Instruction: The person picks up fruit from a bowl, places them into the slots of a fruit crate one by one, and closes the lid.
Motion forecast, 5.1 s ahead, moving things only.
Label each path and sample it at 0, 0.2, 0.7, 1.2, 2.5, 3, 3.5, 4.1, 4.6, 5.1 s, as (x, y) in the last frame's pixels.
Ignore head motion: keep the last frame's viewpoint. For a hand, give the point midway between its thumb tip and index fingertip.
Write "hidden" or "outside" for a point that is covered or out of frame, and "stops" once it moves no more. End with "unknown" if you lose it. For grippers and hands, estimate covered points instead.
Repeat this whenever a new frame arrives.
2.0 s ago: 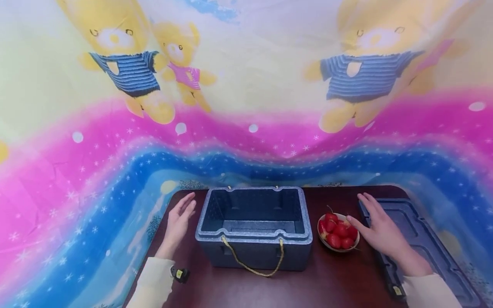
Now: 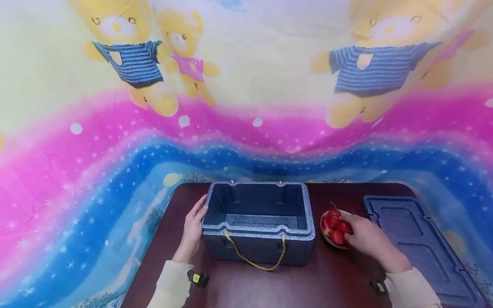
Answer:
red strawberry: (344, 227) (344, 226) (348, 218) (345, 200) (321, 189) (313, 188) (305, 185) (294, 183) (285, 182) (278, 186)
right hand: (345, 229) (345, 228) (348, 218) (346, 202) (322, 190) (315, 188) (307, 187) (294, 185) (284, 184) (277, 189)

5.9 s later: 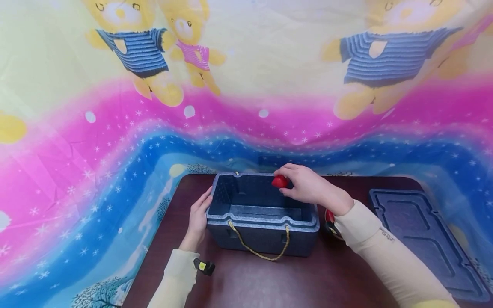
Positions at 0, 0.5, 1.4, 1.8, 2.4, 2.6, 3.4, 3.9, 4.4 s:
right hand: (279, 185) (277, 188) (278, 191) (288, 189) (345, 175) (355, 186) (353, 217) (355, 217) (359, 213)

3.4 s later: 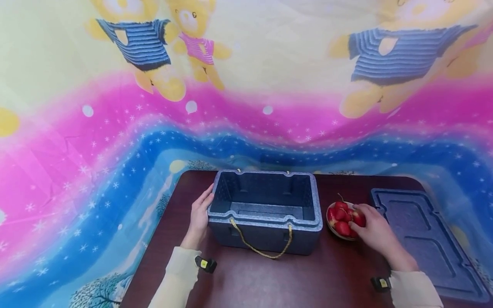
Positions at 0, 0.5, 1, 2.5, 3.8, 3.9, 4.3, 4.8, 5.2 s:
red strawberry with pale yellow end: (358, 218) (358, 217) (363, 215) (354, 180) (317, 165) (314, 165) (305, 166) (295, 167) (290, 169)
right hand: (355, 217) (357, 217) (362, 213) (353, 182) (315, 168) (313, 167) (302, 168) (292, 169) (287, 172)

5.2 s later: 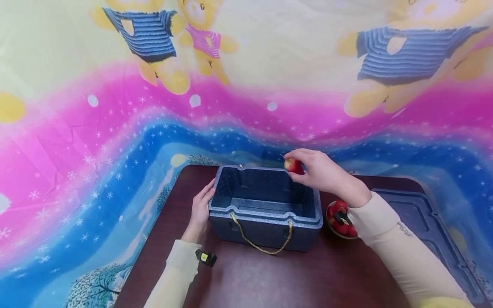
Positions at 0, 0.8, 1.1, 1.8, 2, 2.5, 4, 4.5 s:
red strawberry with pale yellow end: (293, 166) (288, 171) (286, 174) (280, 178) (280, 182) hidden hidden hidden
right hand: (289, 169) (284, 175) (282, 178) (277, 183) (276, 183) (279, 182) (361, 196) (352, 214)

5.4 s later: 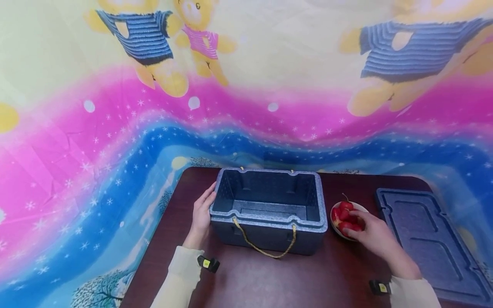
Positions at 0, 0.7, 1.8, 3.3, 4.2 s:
red strawberry: (357, 228) (359, 228) (361, 226) (355, 191) (329, 173)
right hand: (350, 223) (355, 225) (361, 228) (354, 194) (326, 176)

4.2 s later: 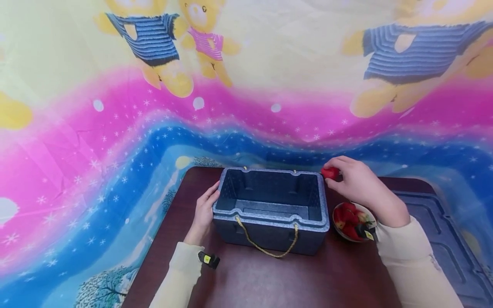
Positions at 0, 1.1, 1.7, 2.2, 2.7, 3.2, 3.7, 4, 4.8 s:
red strawberry: (330, 173) (309, 171) (305, 172) (302, 170) (298, 170) (292, 172) (288, 173) (286, 173) (262, 211)
right hand: (328, 176) (307, 177) (304, 178) (301, 176) (296, 176) (291, 177) (287, 178) stops

